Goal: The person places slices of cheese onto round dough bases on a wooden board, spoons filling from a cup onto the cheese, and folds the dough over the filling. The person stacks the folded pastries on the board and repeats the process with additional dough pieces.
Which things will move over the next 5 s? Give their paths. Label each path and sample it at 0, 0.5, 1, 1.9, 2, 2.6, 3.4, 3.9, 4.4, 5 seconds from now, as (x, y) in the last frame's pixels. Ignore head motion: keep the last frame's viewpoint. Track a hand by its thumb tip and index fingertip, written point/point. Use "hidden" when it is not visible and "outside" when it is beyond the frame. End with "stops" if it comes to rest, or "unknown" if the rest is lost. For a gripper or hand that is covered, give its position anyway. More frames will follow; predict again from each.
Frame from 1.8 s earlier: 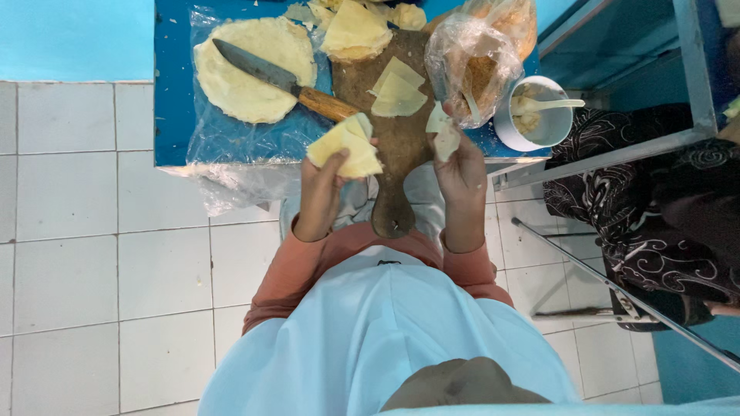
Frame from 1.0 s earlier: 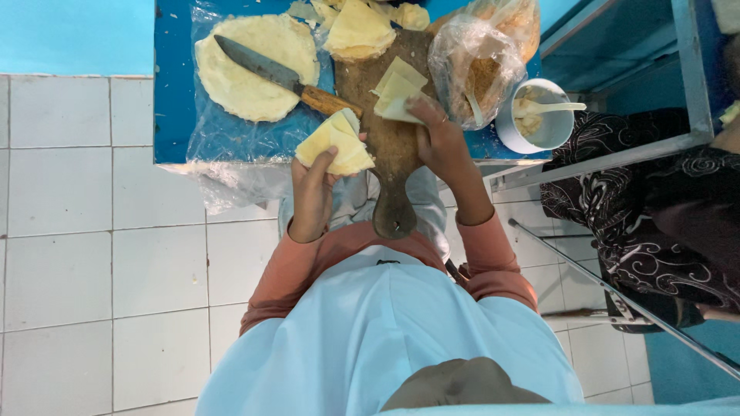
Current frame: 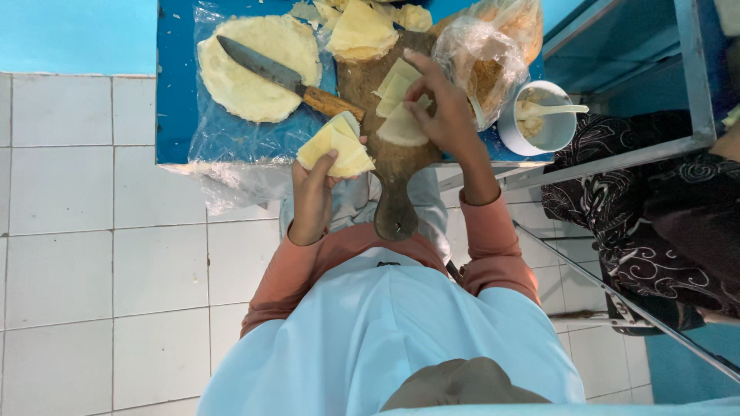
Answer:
stack of triangular pastry wrappers: (336, 147) (347, 149) (367, 150) (348, 144) (348, 144) (370, 151) (366, 155) (352, 146) stops
thin triangular pastry wrapper: (404, 126) (397, 110) (401, 105) stops
thin triangular pastry wrapper: hidden hidden (382, 149) (403, 112) (403, 112) (409, 114) stops
thin triangular pastry wrapper: hidden hidden hidden hidden hidden (383, 148) (406, 145) (398, 124) stops
left hand: (332, 151)/(344, 128) (343, 153)/(355, 132) (359, 155)/(365, 131) (337, 147)/(347, 122) (337, 147)/(348, 121) (341, 157)/(372, 148) (357, 159)/(366, 142) (339, 151)/(354, 128) stops
right hand: (409, 107)/(411, 55) (414, 85)/(407, 50) (383, 151)/(408, 114) (403, 121)/(417, 79) (402, 121)/(419, 80) (364, 177)/(379, 144) (420, 145)/(439, 107) (412, 137)/(424, 106) (403, 147)/(404, 124) (395, 154)/(411, 132)

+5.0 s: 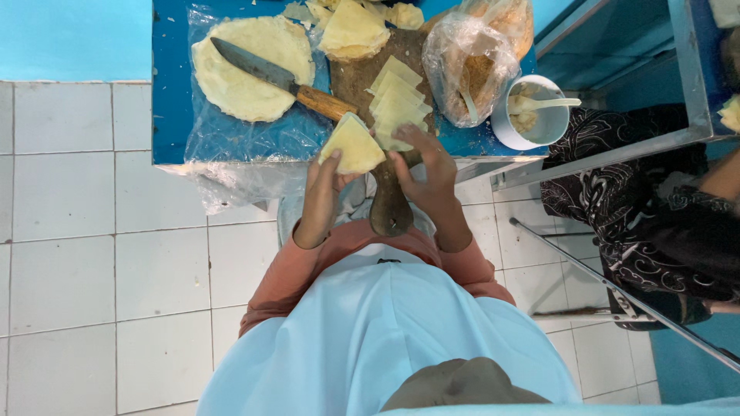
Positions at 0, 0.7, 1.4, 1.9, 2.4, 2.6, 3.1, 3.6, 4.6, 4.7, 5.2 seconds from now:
stack of triangular pastry wrappers: (350, 147) (368, 157) (348, 149) (346, 147) (344, 147) (347, 147) (330, 133) (317, 136) (315, 139) (324, 117) (356, 15)
thin triangular pastry wrapper: hidden (393, 149) (394, 137) (402, 142) (402, 142) (410, 133) (399, 137) (400, 126) (401, 142) stops
left hand: (335, 152)/(352, 132) (357, 159)/(369, 145) (335, 152)/(352, 133) (331, 150)/(350, 130) (330, 151)/(347, 130) (336, 149)/(342, 127) (313, 134)/(320, 117) (302, 136)/(307, 117) (303, 139)/(307, 123) (311, 101)/(311, 82) (350, 1)/outside
right hand: (391, 153)/(406, 130) (407, 149)/(429, 113) (402, 152)/(410, 131) (427, 126)/(451, 93) (429, 126)/(450, 89) (446, 122)/(467, 93) (387, 154)/(391, 117) (383, 141)/(378, 106) (413, 148)/(433, 113) (447, 139)/(469, 115) (508, 144)/(549, 123)

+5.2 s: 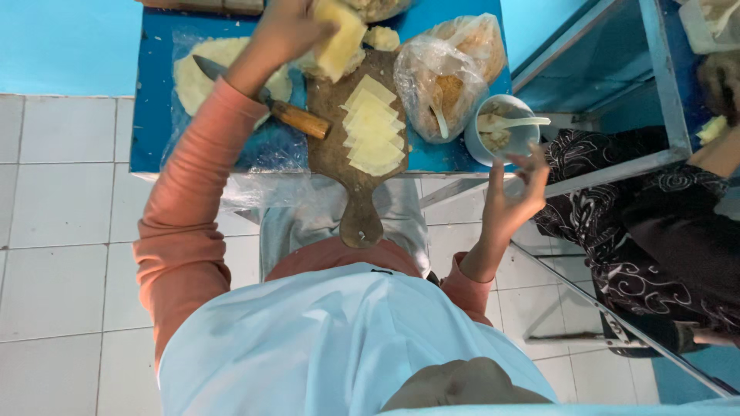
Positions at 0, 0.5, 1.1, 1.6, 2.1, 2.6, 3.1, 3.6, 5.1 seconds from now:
light blue plastic cup of paste: (503, 131) (502, 130) (431, 165) (381, 158) (375, 162) (373, 162) (372, 163) (365, 160) (354, 154)
right hand: (493, 162)/(531, 143) (462, 150)/(563, 127) (392, 200)/(496, 165) (383, 211)/(398, 155) (376, 214)/(377, 162) (380, 214)/(373, 169) (380, 203)/(386, 155) (436, 197)/(382, 170) (389, 216)/(380, 171)

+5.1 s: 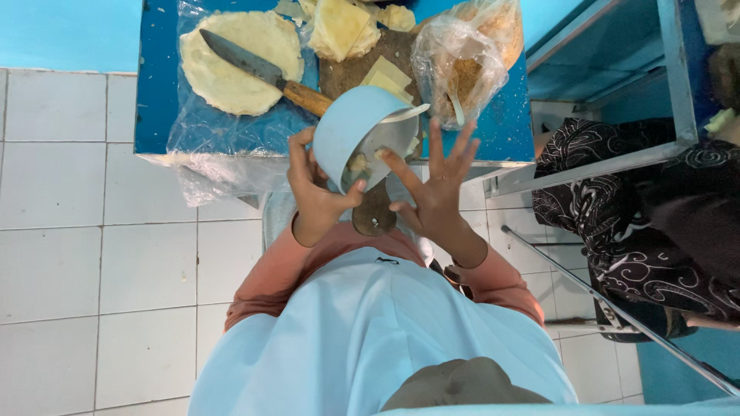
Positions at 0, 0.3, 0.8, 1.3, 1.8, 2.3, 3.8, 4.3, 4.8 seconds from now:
light blue plastic cup of paste: (364, 139) (374, 141) (373, 141) (428, 155) (514, 122) stops
left hand: (365, 181)/(321, 133) (374, 182)/(332, 134) (375, 183)/(329, 138) (402, 172)/(391, 138) (363, 133)/(357, 112) (371, 154)/(359, 141) (391, 170)/(392, 150) stops
right hand: (396, 203)/(388, 156) (393, 200)/(398, 159) (400, 190)/(388, 165) (395, 193)/(493, 140) (480, 138)/(571, 107) (426, 160)/(420, 121) (401, 139)/(387, 105) (401, 113)/(388, 88) (390, 96)/(384, 58)

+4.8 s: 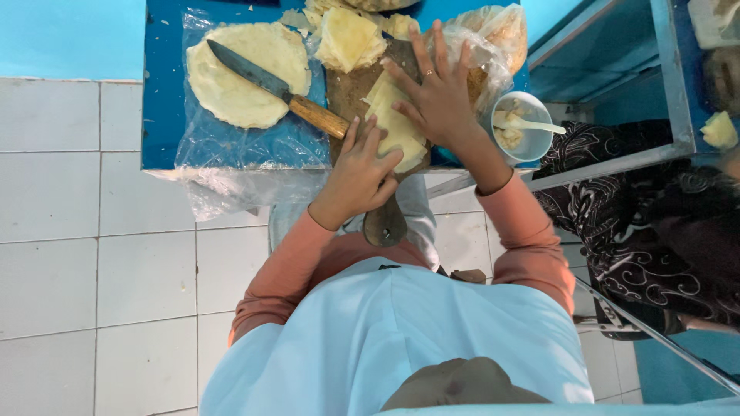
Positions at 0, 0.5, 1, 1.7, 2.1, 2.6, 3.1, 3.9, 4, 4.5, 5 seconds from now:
left hand: (392, 176)/(395, 156) (394, 177)/(397, 156) (396, 175)/(397, 156) (395, 174)/(397, 156) (394, 174)/(397, 154) (392, 172)/(396, 152) (394, 173)/(396, 155) (392, 173)/(395, 154) (390, 173)/(395, 154) (384, 167)/(384, 147) (379, 167)/(376, 151)
right hand: (391, 102)/(384, 65) (404, 99)/(397, 79) (402, 103)/(393, 89) (408, 98)/(404, 86) (407, 110)/(404, 97) (402, 136)/(412, 103) (404, 128)/(409, 97) (409, 155)/(402, 131) (415, 156)/(414, 133) (472, 139)/(555, 99) (460, 118)/(487, 83)

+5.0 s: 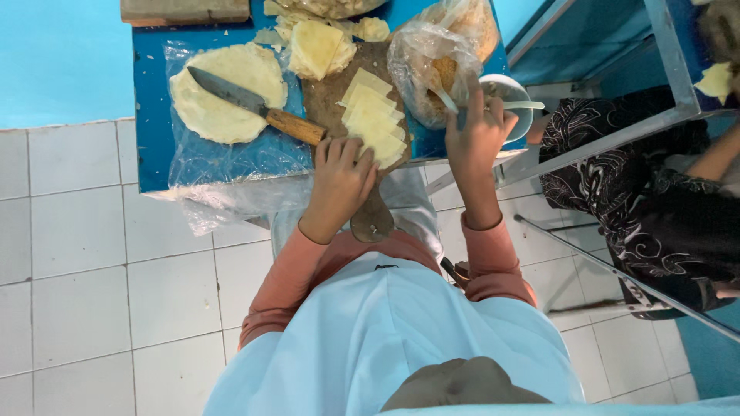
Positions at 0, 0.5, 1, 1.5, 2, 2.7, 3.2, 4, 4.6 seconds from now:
small translucent plastic filling spoon: (445, 98) (457, 83) (456, 89) (451, 96) (440, 125) (395, 147) (452, 117) (439, 105) (439, 105)
left hand: (375, 168)/(370, 153) (367, 154)/(360, 143) (367, 164)/(348, 149) (367, 164)/(349, 155) (369, 159)/(356, 144) (362, 151)/(352, 134) (358, 148)/(361, 135) (376, 162)/(378, 153) (378, 159)/(376, 142)
right hand: (451, 111)/(472, 71) (460, 81)/(473, 48) (468, 98)/(499, 58) (475, 98)/(511, 61) (476, 127)/(509, 94) (427, 154)/(441, 132) (467, 132)/(489, 110) (399, 150)/(423, 110) (390, 155)/(421, 114)

